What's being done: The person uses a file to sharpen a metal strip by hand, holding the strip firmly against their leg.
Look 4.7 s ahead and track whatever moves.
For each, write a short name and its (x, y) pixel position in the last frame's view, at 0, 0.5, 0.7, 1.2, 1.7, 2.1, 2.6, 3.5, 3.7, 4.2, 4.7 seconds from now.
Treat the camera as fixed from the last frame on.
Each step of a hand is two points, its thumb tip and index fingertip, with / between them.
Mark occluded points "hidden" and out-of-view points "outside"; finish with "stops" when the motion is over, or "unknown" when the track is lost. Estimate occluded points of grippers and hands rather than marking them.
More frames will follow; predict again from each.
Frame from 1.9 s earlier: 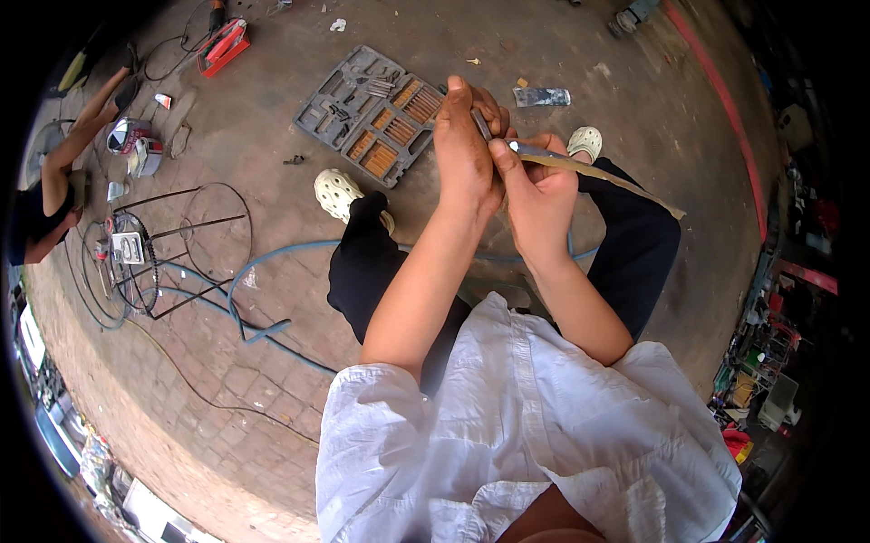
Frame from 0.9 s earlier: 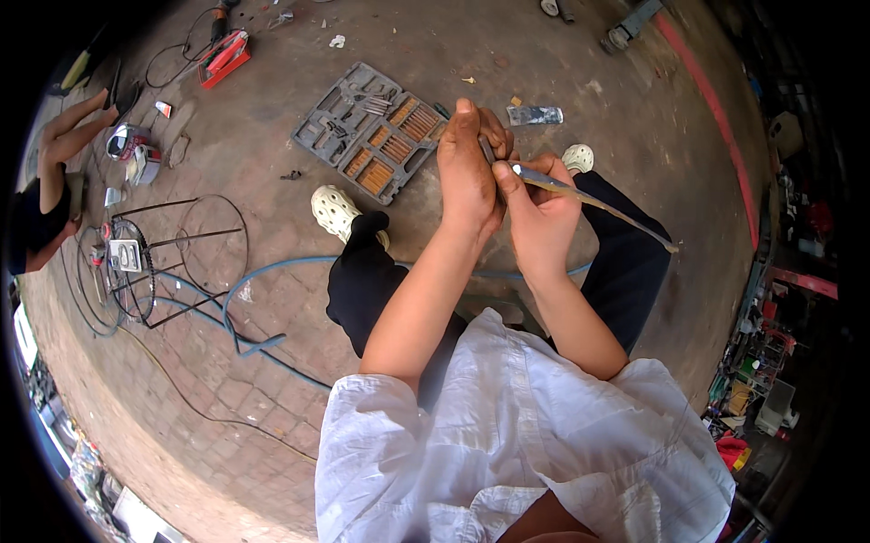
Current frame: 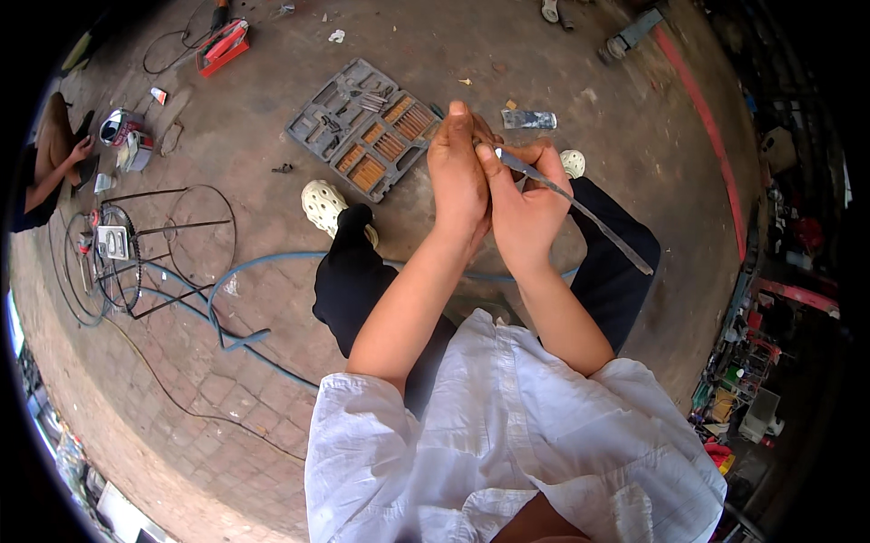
small flat metal piece: (483, 144) (495, 155) (500, 160) (495, 159) (497, 158) (497, 153) (498, 148) (496, 164) (493, 169) (498, 175) (503, 174)
sandpaper strip: (578, 205) (592, 206) (593, 226) (582, 240) (585, 226) (594, 196) (591, 203) (590, 197) (591, 201) (594, 212) (598, 211)
left hand: (457, 105)/(485, 144) (475, 110)/(499, 147) (470, 109)/(497, 145) (468, 108)/(494, 144) (473, 110)/(497, 142) (473, 107)/(495, 141) (472, 108)/(497, 143) (459, 104)/(487, 143) (459, 103)/(488, 147) (472, 106)/(491, 157) (480, 107)/(501, 161)
right hand: (488, 155)/(507, 167) (496, 155)/(517, 167) (504, 168)/(522, 182) (498, 171)/(520, 183) (497, 163)/(517, 174) (496, 152)/(516, 160) (499, 157)/(516, 161) (521, 192)/(528, 196) (509, 196)/(521, 197) (507, 202)/(523, 204) (510, 204)/(521, 199)

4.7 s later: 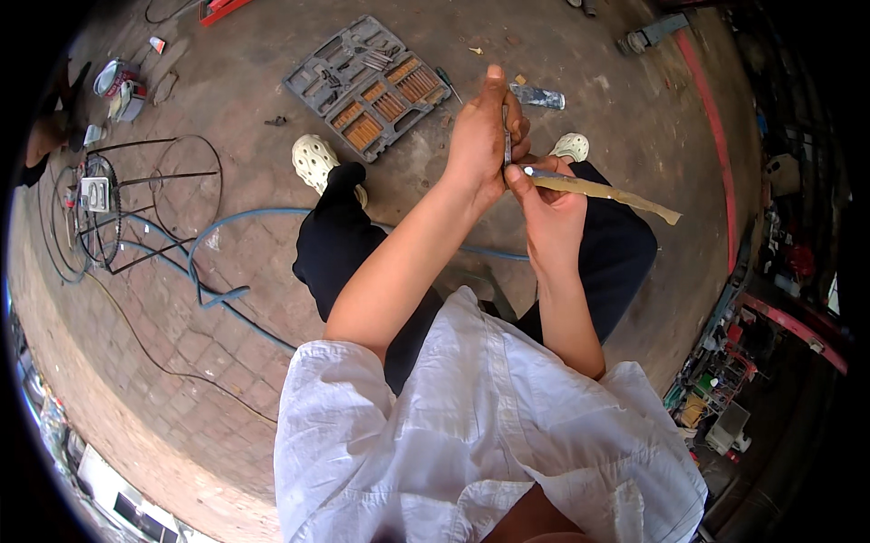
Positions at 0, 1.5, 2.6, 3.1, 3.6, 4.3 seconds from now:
small flat metal piece: (507, 138) (508, 138) (504, 135) (503, 137) (507, 146) (517, 164)
sandpaper strip: (605, 191) (603, 187) (604, 174) (601, 183) (607, 175) (609, 180)
left hand: (490, 65)/(507, 124) (491, 63)/(505, 122) (484, 66)/(504, 121) (486, 67)/(504, 124) (482, 72)/(508, 128) (492, 80)/(522, 139)
right hand: (511, 171)/(524, 167) (513, 171)/(528, 171) (511, 165)/(526, 168) (510, 171)/(523, 172) (523, 166)/(536, 166) (584, 192)/(573, 201)

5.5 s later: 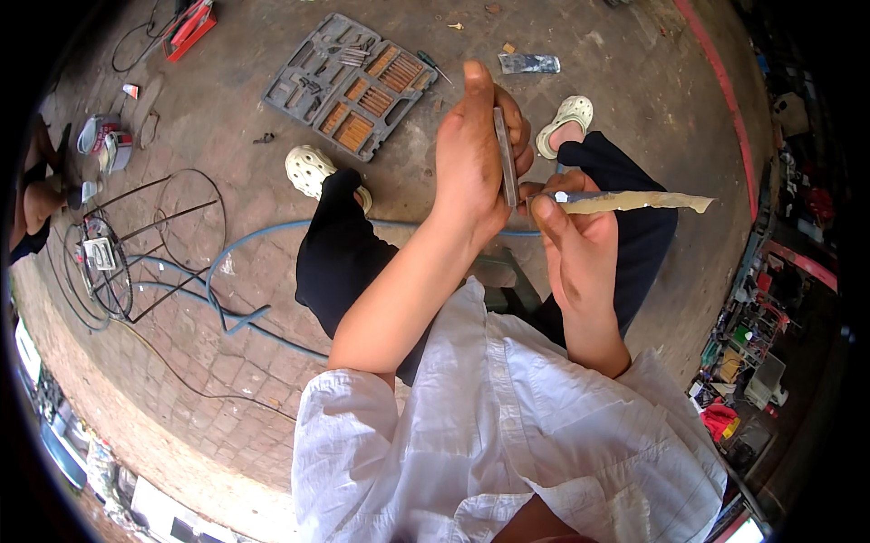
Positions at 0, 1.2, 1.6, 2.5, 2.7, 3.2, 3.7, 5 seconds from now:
small flat metal piece: (506, 157) (494, 146) (505, 160) (503, 154) (499, 151) (498, 143) (495, 148) (484, 139)
sandpaper strip: (633, 200) (619, 217) (626, 214) (618, 224) (618, 216) (621, 204) (617, 214) (608, 210)
left hand: (464, 61)/(506, 128) (454, 64)/(492, 134) (468, 69)/(498, 130) (474, 71)/(495, 133) (472, 72)/(494, 135) (469, 68)/(495, 133) (466, 67)/(493, 129) (451, 62)/(475, 120)
right hand: (535, 204)/(547, 196) (509, 191)/(525, 191) (516, 187)/(534, 190) (510, 185)/(525, 186) (511, 186)/(526, 189) (511, 173)/(527, 181) (508, 174)/(527, 179) (499, 168)/(523, 178)

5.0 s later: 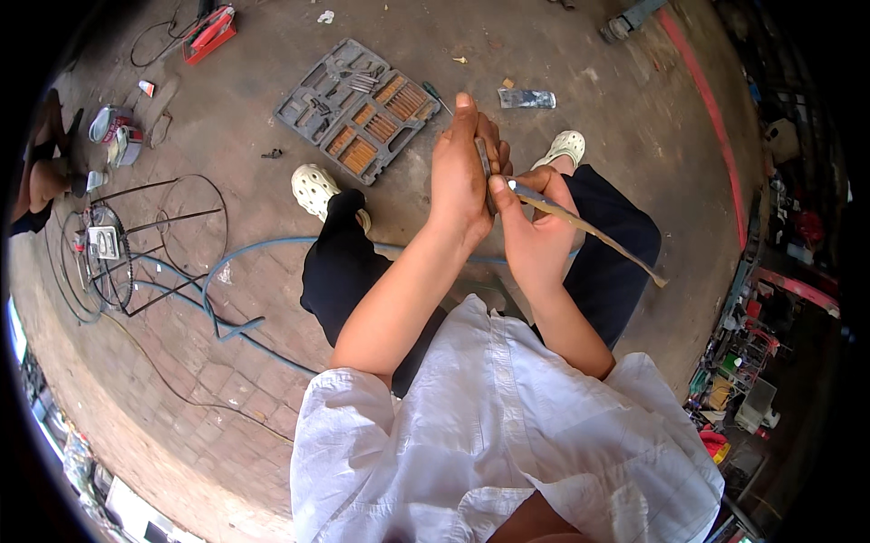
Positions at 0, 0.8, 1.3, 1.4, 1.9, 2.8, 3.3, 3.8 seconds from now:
small flat metal piece: (485, 166) (485, 164) (481, 159) (479, 158) (473, 163) (479, 159) (505, 179) (512, 184)
sandpaper strip: (591, 229) (583, 240) (583, 233) (586, 231) (587, 250) (591, 229) (614, 229) (616, 216)
left hand: (462, 96)/(479, 149) (460, 92)/(477, 149) (450, 89)/(473, 144) (449, 89)/(473, 143) (438, 85)/(463, 141) (451, 86)/(473, 144) (488, 101)/(500, 156) (503, 102)/(508, 147)
right hand: (497, 191)/(517, 201) (491, 190)/(512, 200) (489, 184)/(512, 193) (488, 183)/(511, 193) (498, 204)/(518, 209) (493, 204)/(508, 203) (523, 189)/(535, 195) (521, 161)/(536, 171)

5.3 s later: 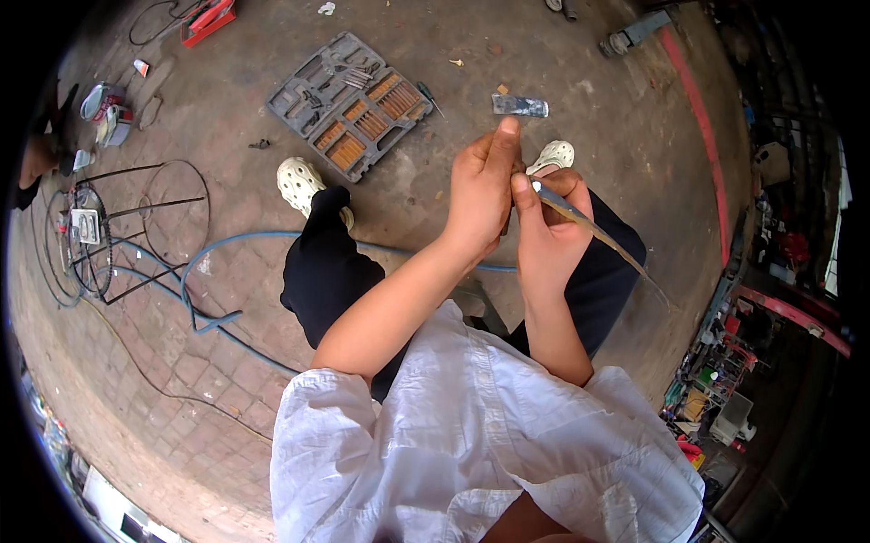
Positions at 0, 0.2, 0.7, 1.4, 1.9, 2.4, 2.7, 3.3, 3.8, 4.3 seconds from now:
left hand: (507, 119)/(507, 169) (505, 120)/(506, 170) (509, 118)/(508, 170) (507, 117)/(508, 167) (507, 118)/(507, 168) (507, 120)/(508, 172) (504, 119)/(506, 168) (499, 120)/(503, 165) (501, 120)/(502, 166) (490, 110)/(498, 162)

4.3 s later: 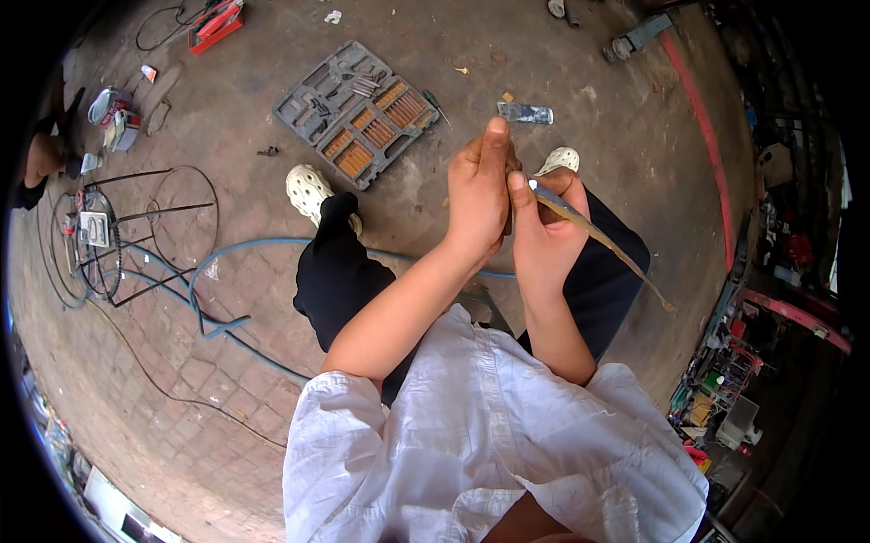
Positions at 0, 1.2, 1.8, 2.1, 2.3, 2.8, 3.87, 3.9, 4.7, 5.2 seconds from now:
small flat metal piece: (510, 198) (515, 214) (501, 200) (494, 185) (499, 192) (493, 196) (498, 185) (498, 186) (505, 176) (506, 177)
sandpaper strip: (605, 240) (607, 207) (586, 207) (589, 230) (586, 228) (576, 227) (597, 230) (597, 233) (565, 274) (549, 284)
left hand: (497, 120)/(505, 169) (497, 124)/(516, 193) (472, 121)/(510, 185) (477, 112)/(496, 162) (486, 114)/(502, 162) (488, 117)/(496, 163) (495, 102)/(497, 153) (495, 102)/(497, 153) (479, 96)/(503, 156) (481, 99)/(500, 155)
right hand: (513, 182)/(529, 189) (569, 186)/(559, 184) (544, 206)/(538, 207) (516, 224)/(524, 225) (515, 224)/(523, 223) (509, 224)/(518, 224) (511, 211)/(520, 210) stops

